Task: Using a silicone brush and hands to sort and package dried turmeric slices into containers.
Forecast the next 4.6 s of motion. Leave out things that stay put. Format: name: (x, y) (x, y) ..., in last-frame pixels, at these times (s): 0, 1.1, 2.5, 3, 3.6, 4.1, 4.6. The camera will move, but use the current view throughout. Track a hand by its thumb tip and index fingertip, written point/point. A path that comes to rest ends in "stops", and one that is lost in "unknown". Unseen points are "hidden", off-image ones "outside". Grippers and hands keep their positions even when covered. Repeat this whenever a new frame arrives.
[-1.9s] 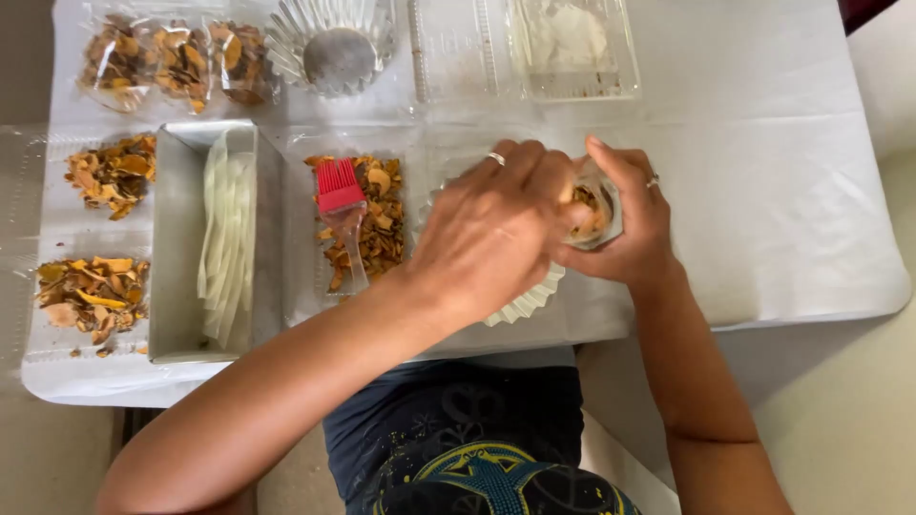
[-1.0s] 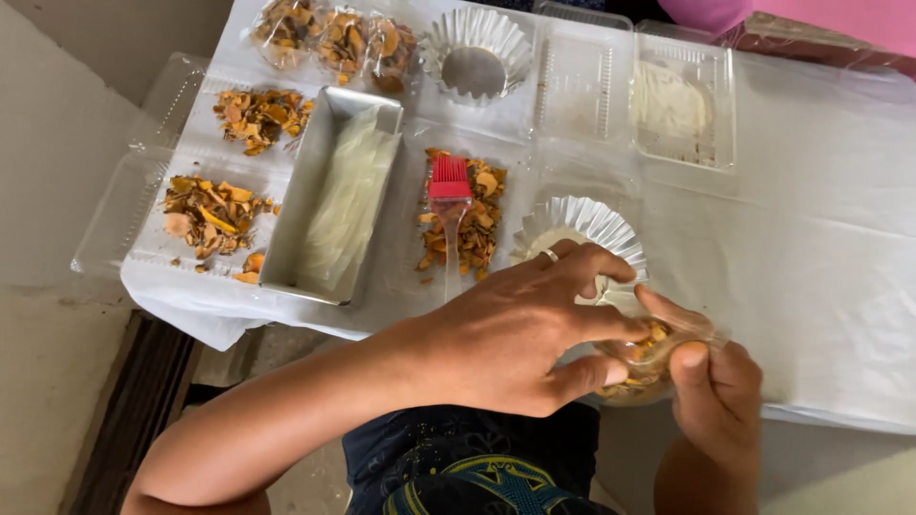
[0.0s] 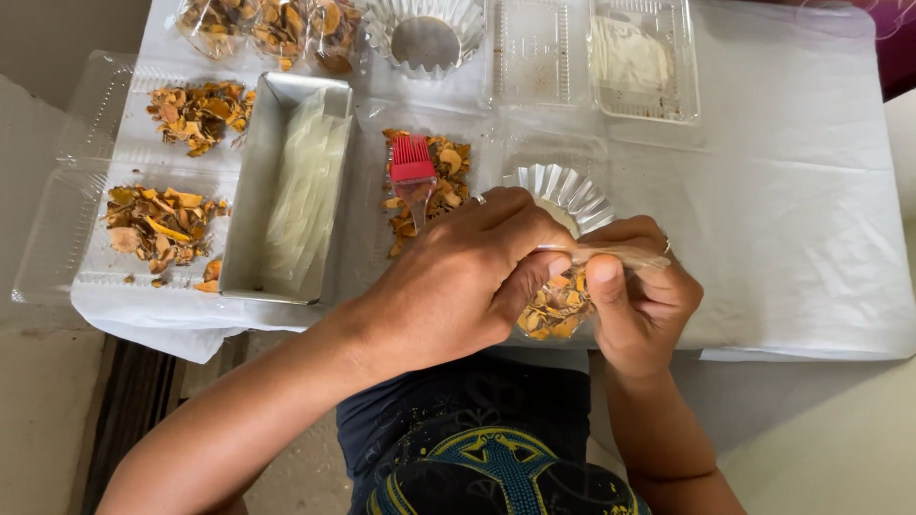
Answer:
small clear bag of turmeric slices: (561, 296) (610, 368) (232, 34) stops
large fluted metal tin: (551, 207) (551, 207) (551, 207) (551, 207) (551, 207) (636, 201) (691, 211)
red silicone brush with clear handle: (415, 190) (415, 190) (415, 190) (415, 190) (415, 190) (415, 190) (425, 210)
left hand: (553, 259)/(563, 248) (569, 355)/(569, 329) outside outside (350, 224)/(336, 197) (395, 307)/(393, 283) (456, 315)/(448, 261)
right hand: (599, 263)/(587, 263) (658, 362)/(616, 332) unknown

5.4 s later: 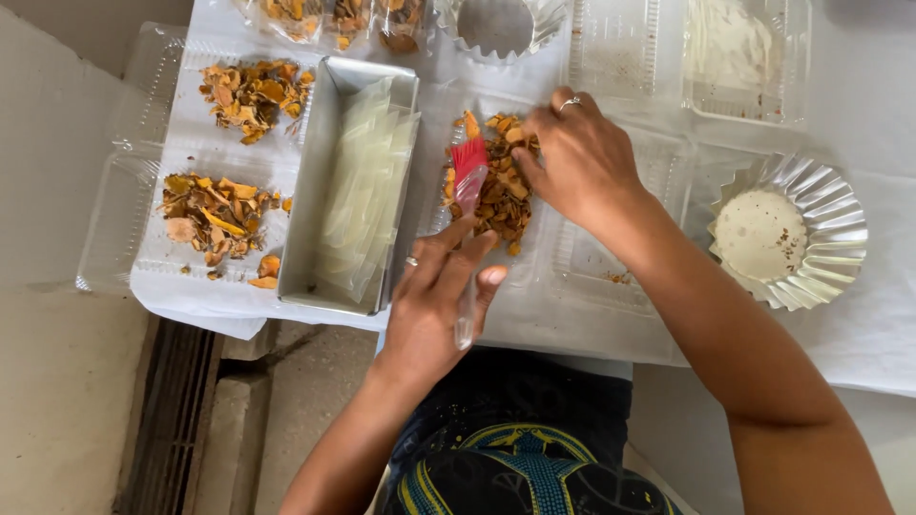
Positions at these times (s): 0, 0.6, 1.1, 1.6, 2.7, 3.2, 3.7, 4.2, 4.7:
red silicone brush with clear handle: (467, 215) (450, 258) (442, 260) (427, 263) (470, 278) (430, 279) (431, 286) (453, 283) (431, 272)
pale dried turmeric slice: hidden (557, 170) (581, 174) hidden hidden (616, 231) stops
orange dried turmeric slice: hidden hidden hidden hidden hidden hidden (524, 177) (538, 181) (547, 156)
left hand: (495, 267)/(490, 238) (434, 304)/(441, 283) (429, 285)/(435, 270) (426, 282)/(421, 269) (480, 270)/(483, 266) (435, 306)/(430, 289) (440, 296)/(442, 285) (453, 294)/(456, 280) (408, 301)/(415, 284)
right hand: (520, 158)/(529, 133) (568, 171)/(557, 151) (587, 190)/(592, 159) (540, 195)/(547, 183) (556, 193)/(549, 183) (618, 206)/(627, 182) (519, 179)/(517, 170) (543, 184)/(537, 167) (562, 167)/(556, 163)

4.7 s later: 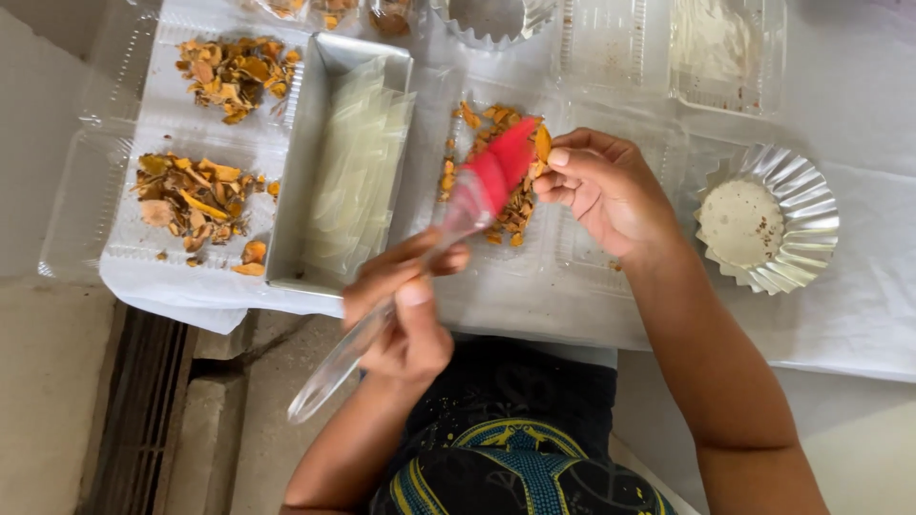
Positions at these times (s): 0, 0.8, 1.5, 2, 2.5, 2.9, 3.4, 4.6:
red silicone brush with clear handle: (429, 257) (415, 286) (435, 291) (440, 279) (495, 296) (462, 284) (405, 293) (426, 286)
orange dried turmeric slice: (541, 145) (624, 246) stops
small brown turmeric slice: hidden hidden (541, 179) (539, 176) (568, 207) (597, 195) hidden (624, 190)
left hand: (407, 287)/(413, 269) (428, 300)/(417, 285) (450, 297)/(446, 284) (462, 268)/(454, 258) (512, 298)/(509, 283) (474, 293)/(470, 279) (432, 281)/(417, 286) (447, 269)/(441, 272)
right hand: (554, 157)/(548, 153) (596, 197)/(599, 173) (543, 184)/(536, 168) (544, 175)/(537, 161) (586, 207)/(580, 188) (615, 208)/(608, 186) (555, 203)/(550, 180) (523, 189)/(511, 174)

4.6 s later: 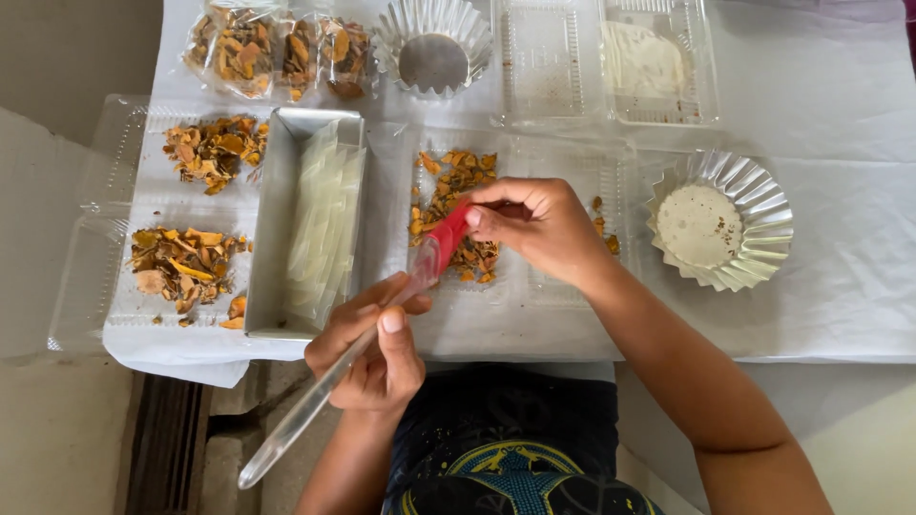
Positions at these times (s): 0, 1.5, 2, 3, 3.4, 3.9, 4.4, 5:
red silicone brush with clear handle: (379, 322) (341, 346) (412, 317) (382, 336) (377, 320) (386, 324) (413, 286) (353, 314)
dried turmeric slice: hidden hidden hidden hidden hidden (477, 217) (509, 190) (574, 221)
left hand: (397, 304)/(393, 307) (356, 328)/(340, 327) (429, 300)/(430, 303) (413, 295)/(404, 282) (409, 282)/(402, 279) (417, 295)/(404, 294) (434, 269)/(431, 270) (390, 286)/(373, 277)
right hand: (474, 220)/(461, 208) (443, 252)/(449, 245) (499, 201)/(500, 189) (489, 260)/(488, 217) (483, 254)/(482, 238) (483, 224)/(474, 215) (514, 193)/(508, 181) (577, 231)/(575, 203)

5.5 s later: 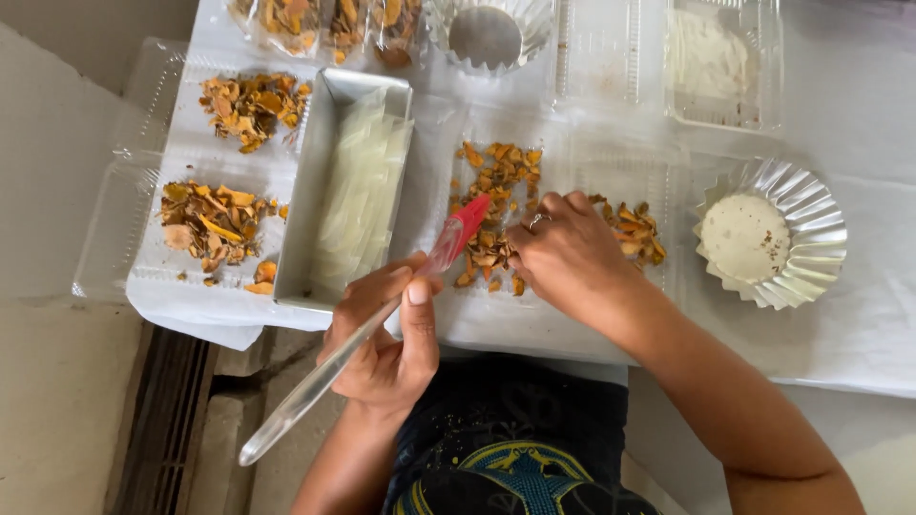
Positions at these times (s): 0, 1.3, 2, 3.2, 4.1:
red silicone brush with clear handle: (386, 310) (467, 295) (417, 322) (430, 306) (405, 295)
dried turmeric slice: hidden (549, 195) (615, 217) hidden hidden
dried turmeric slice: hidden hidden hidden (543, 197) (647, 201)
left hand: (420, 276)/(410, 271) (503, 271)/(502, 273) (414, 299)/(403, 282) (461, 287)/(449, 280) (436, 278)/(422, 271)
right hand: (524, 256)/(524, 244) (555, 201)/(548, 179) (620, 225)/(616, 208) (551, 202)/(545, 185) (638, 225)/(647, 204)

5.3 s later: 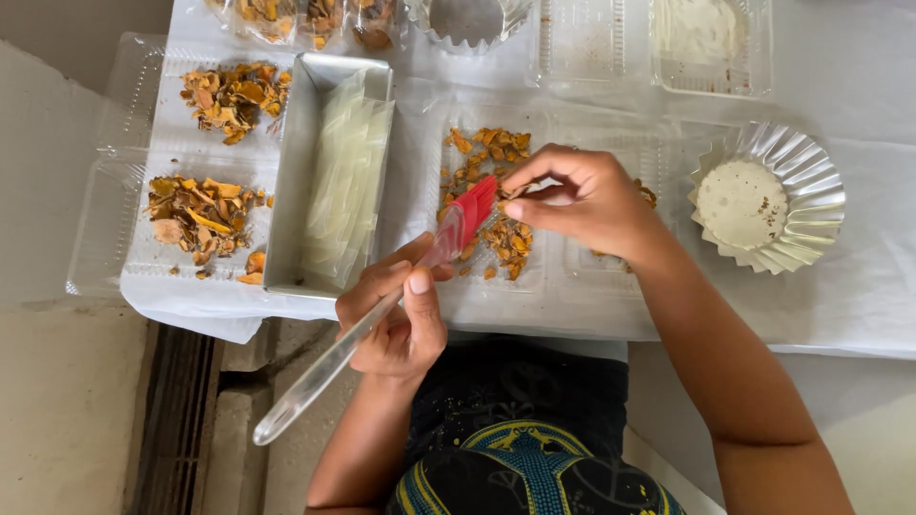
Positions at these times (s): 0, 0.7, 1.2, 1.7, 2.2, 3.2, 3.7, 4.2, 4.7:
red silicone brush with clear handle: (394, 296) (432, 286) (402, 311) (399, 317) (385, 314) (440, 300) (393, 282) (382, 295) (412, 271)
clear plastic tray of turmeric slices: (485, 203) (485, 203) (485, 203) (485, 203) (485, 203) (485, 203) (485, 203) (495, 216) (494, 219)
dried turmeric slice: (505, 202) (559, 173) (600, 217) hidden hidden hidden hidden hidden hidden
left hand: (422, 271)/(407, 271) (464, 256)/(470, 258) (410, 348)/(398, 325) (411, 314)/(401, 310) (407, 292)/(396, 289) (482, 242)/(481, 241) (421, 258)/(399, 253) (415, 258)/(401, 263) (431, 251)/(416, 245)
right hand: (516, 210)/(506, 189) (549, 175)/(541, 162) (600, 230)/(609, 187) (508, 264)/(493, 226) (517, 238)/(497, 242) (548, 166)/(539, 146) (562, 249)/(569, 215) (541, 308)/(530, 283) (486, 242)/(488, 186)

